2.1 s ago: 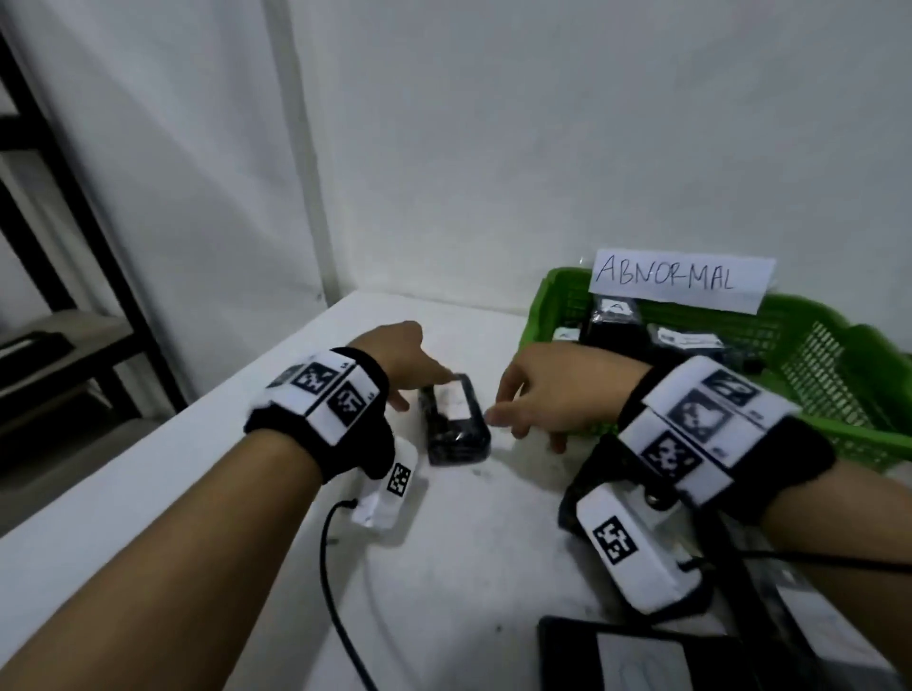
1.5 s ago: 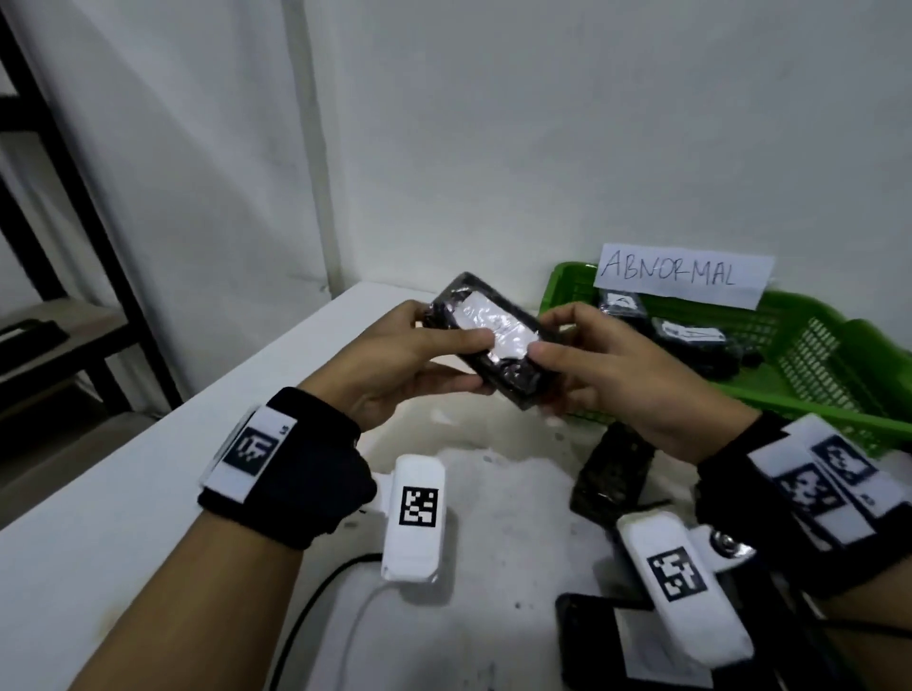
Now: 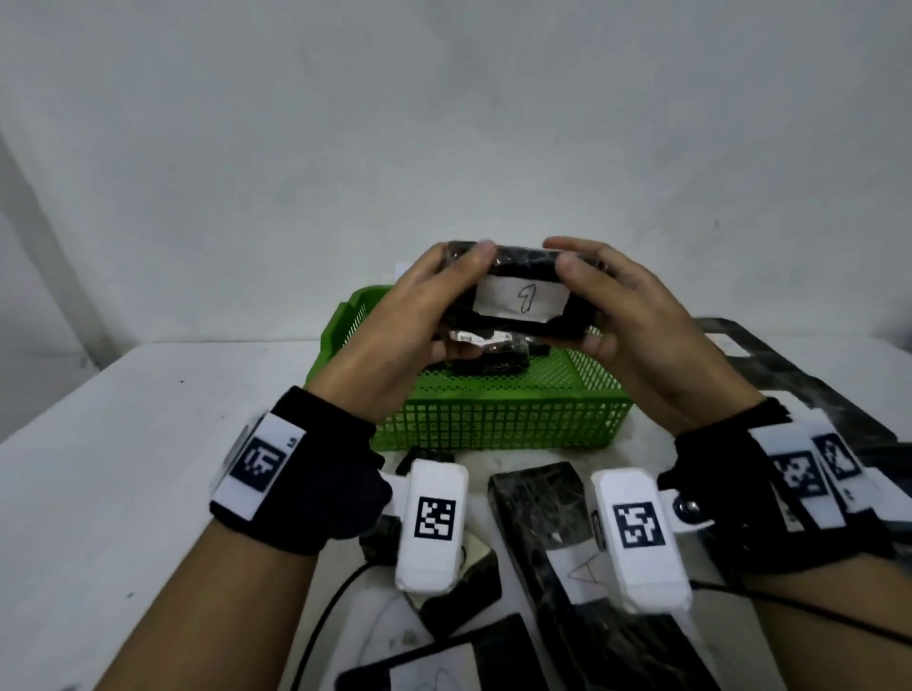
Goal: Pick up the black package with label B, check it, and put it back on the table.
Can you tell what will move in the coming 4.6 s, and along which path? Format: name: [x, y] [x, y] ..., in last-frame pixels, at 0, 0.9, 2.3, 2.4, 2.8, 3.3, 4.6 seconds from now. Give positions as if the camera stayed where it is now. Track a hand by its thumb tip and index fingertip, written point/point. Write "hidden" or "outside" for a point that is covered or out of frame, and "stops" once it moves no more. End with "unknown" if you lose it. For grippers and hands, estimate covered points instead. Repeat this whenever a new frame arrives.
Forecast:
small black package with white label B: [522, 292] [508, 299] [520, 312] [512, 321] [517, 310] [520, 300] [527, 299]
left hand: [497, 252]/[508, 262] [486, 273]/[476, 267] [488, 278]/[495, 301] [490, 304]/[489, 308] [497, 308]/[483, 273] [484, 274]/[491, 287] [511, 316]/[509, 281]
right hand: [557, 260]/[538, 246] [526, 313]/[535, 245] [528, 331]/[541, 280] [528, 314]/[538, 262] [530, 303]/[533, 285] [543, 290]/[551, 263] [529, 301]/[563, 211]

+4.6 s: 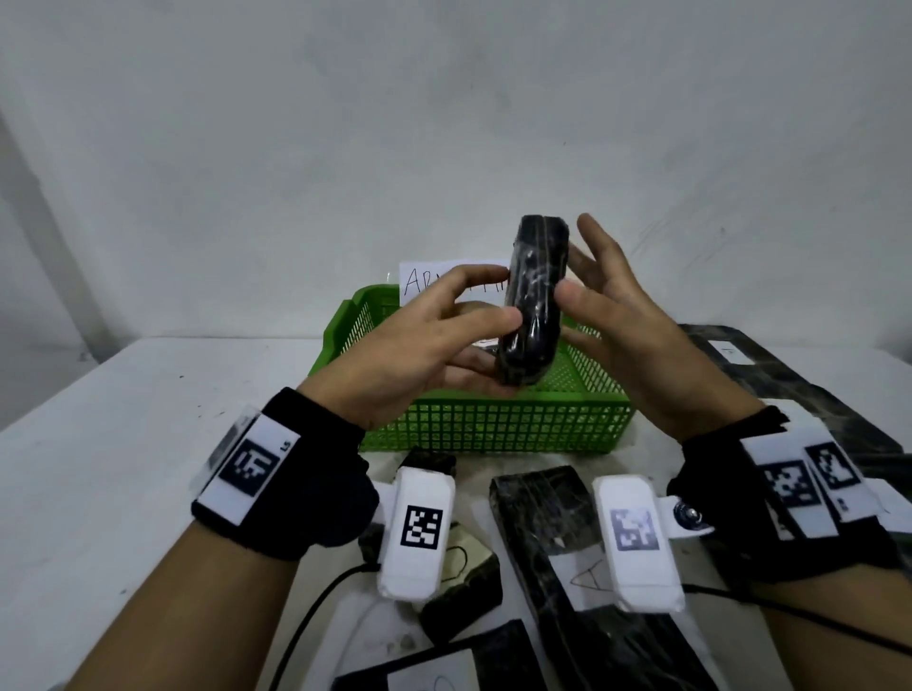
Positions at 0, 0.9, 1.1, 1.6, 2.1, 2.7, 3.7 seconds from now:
small black package with white label B: [534, 298] [534, 294] [519, 289] [504, 307] [540, 289] [520, 297] [891, 446]
left hand: [519, 314]/[516, 280] [513, 338]/[528, 247] [505, 321]/[518, 249] [501, 287]/[487, 304] [527, 334]/[512, 305] [519, 341]/[510, 266] [827, 444]/[784, 377]
right hand: [538, 298]/[572, 212] [542, 276]/[547, 239] [512, 304]/[535, 251] [522, 315]/[538, 247] [536, 289]/[555, 253] [530, 287]/[524, 259] [863, 549]/[861, 398]

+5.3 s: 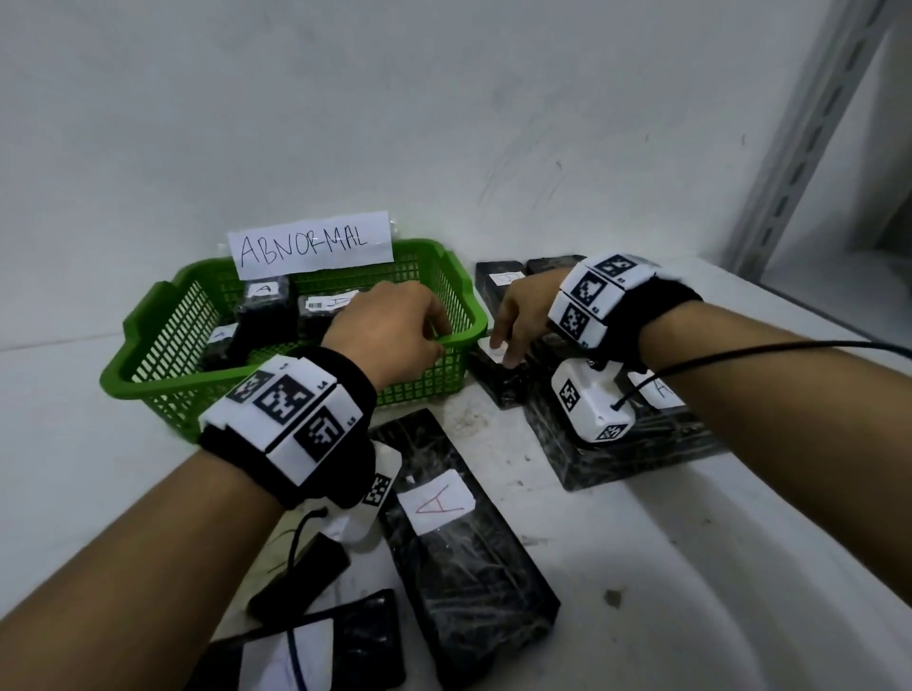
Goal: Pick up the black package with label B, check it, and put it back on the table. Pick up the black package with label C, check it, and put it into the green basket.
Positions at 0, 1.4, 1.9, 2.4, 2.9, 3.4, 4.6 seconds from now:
small black package with white label B: [500, 370] [462, 372] hidden hidden hidden hidden hidden
small black package with cream label C: [317, 546] [317, 546] [271, 228] [325, 267] [292, 259] [311, 302] [321, 289]
left hand: [448, 345]/[450, 328] [246, 555]/[200, 572] [235, 257]/[200, 229] [252, 251]/[241, 202] [241, 269]/[237, 234] [280, 308]/[276, 291] [283, 304]/[270, 277]
right hand: [503, 368]/[496, 348] [286, 575]/[280, 530] [250, 243]/[257, 246] [310, 267]/[310, 232] [267, 260]/[276, 239] [297, 303]/[293, 274] [310, 290]/[307, 277]

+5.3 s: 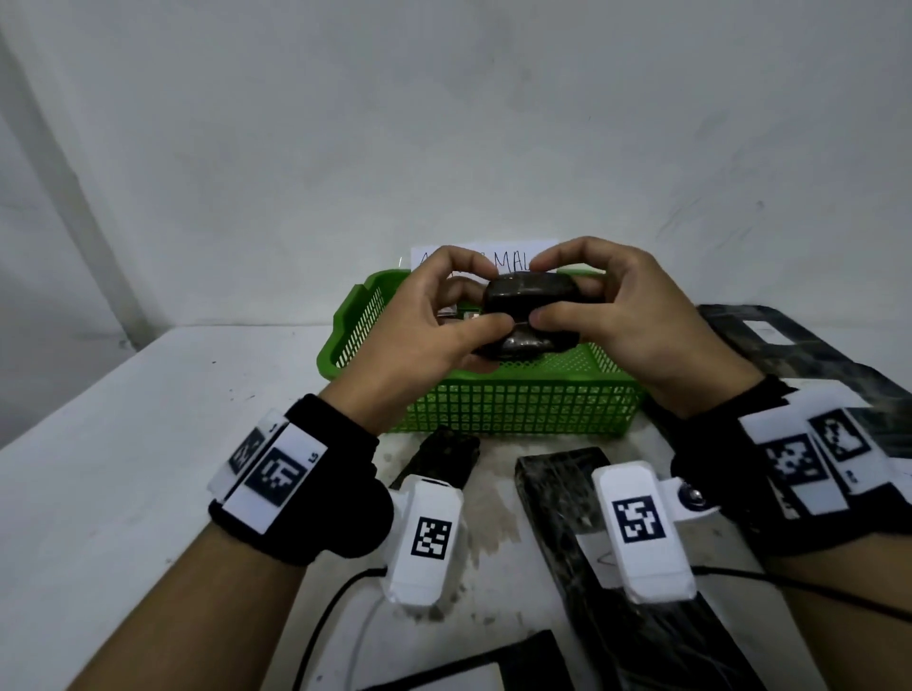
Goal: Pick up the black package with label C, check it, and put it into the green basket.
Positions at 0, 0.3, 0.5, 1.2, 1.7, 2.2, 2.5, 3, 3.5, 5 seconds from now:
small black package with cream label C: [530, 305] [514, 306] [519, 303] [538, 283] [529, 312] [517, 299] [511, 299] [517, 298] [533, 304] [524, 306]
left hand: [507, 319]/[499, 278] [500, 326]/[495, 282] [506, 321]/[501, 281] [507, 296]/[503, 273] [509, 333]/[504, 290] [492, 301]/[504, 264] [510, 297]/[497, 263] [510, 285]/[516, 308] [526, 342]/[522, 266] [525, 331]/[514, 265]
right hand: [530, 321]/[530, 274] [507, 316]/[507, 272] [529, 298]/[516, 275] [530, 313]/[534, 243] [521, 307]/[525, 280] [527, 290]/[524, 261] [526, 319]/[501, 261] [518, 322]/[521, 259] [522, 303]/[538, 256] [546, 271]/[521, 267]

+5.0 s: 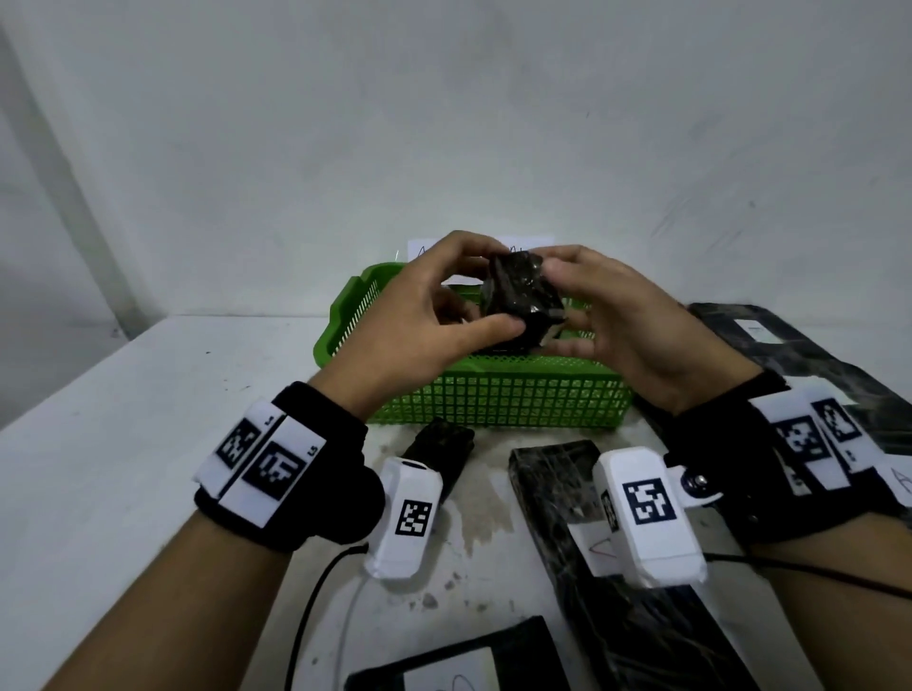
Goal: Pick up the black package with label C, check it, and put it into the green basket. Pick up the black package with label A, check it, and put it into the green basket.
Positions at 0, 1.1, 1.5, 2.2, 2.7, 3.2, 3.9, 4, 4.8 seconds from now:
small black package with cream label C: [522, 299] [539, 300] [526, 266] [480, 294] [397, 334] [382, 359] stops
left hand: [523, 323]/[513, 258] [515, 338]/[513, 270] [512, 286]/[492, 245] [433, 243]/[427, 247] [376, 293]/[388, 293] [338, 297]/[347, 268] [340, 300]/[347, 321] [334, 291]/[343, 318] [373, 302]/[354, 339]
right hand: [545, 265]/[519, 261] [534, 289]/[562, 248] [555, 288]/[544, 243] [482, 307]/[481, 267] [410, 348]/[400, 324] [390, 344]/[412, 336] [409, 359]/[410, 355] [408, 359]/[418, 344] [434, 311]/[474, 316]

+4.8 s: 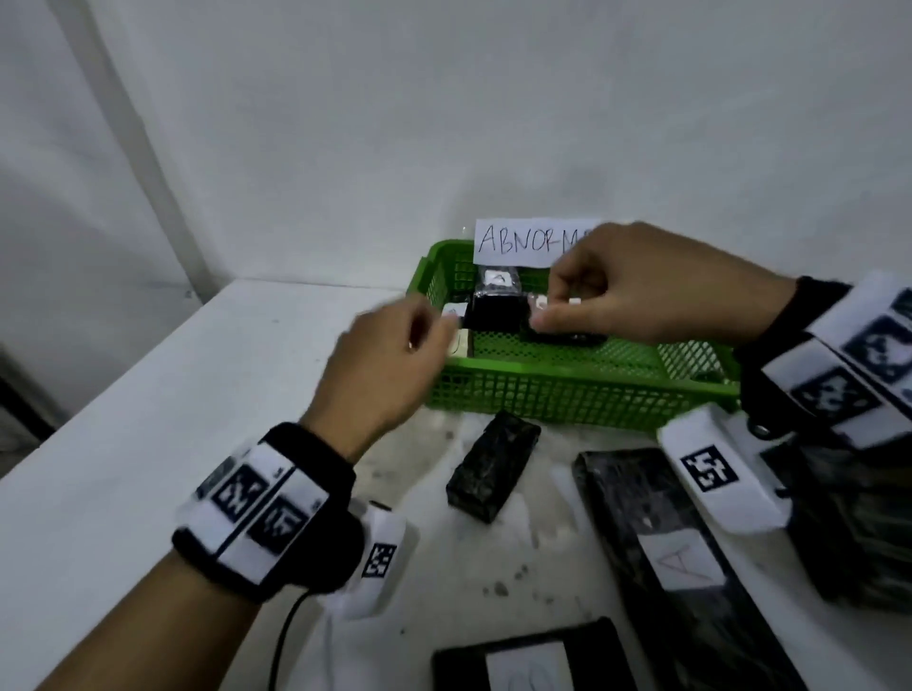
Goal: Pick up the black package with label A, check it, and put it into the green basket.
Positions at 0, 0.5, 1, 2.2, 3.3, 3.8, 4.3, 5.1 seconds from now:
small black package with blue-lettered label A: [493, 466] [510, 420] [591, 276] [614, 287] [619, 284] [617, 290] [613, 312] [622, 310]
left hand: [461, 308]/[438, 341] [510, 426]/[486, 427] [557, 261]/[554, 265] [596, 267]/[579, 285] [587, 283]/[581, 262] [614, 283]/[599, 279] [606, 331]/[580, 296] [599, 306]/[587, 282]
right hand: [524, 323]/[563, 329] [557, 473]/[532, 392] [624, 277]/[617, 271] [621, 289]/[643, 261] [640, 287]/[636, 277] [627, 307]/[636, 280] [629, 324]/[650, 282] [621, 311]/[651, 282]

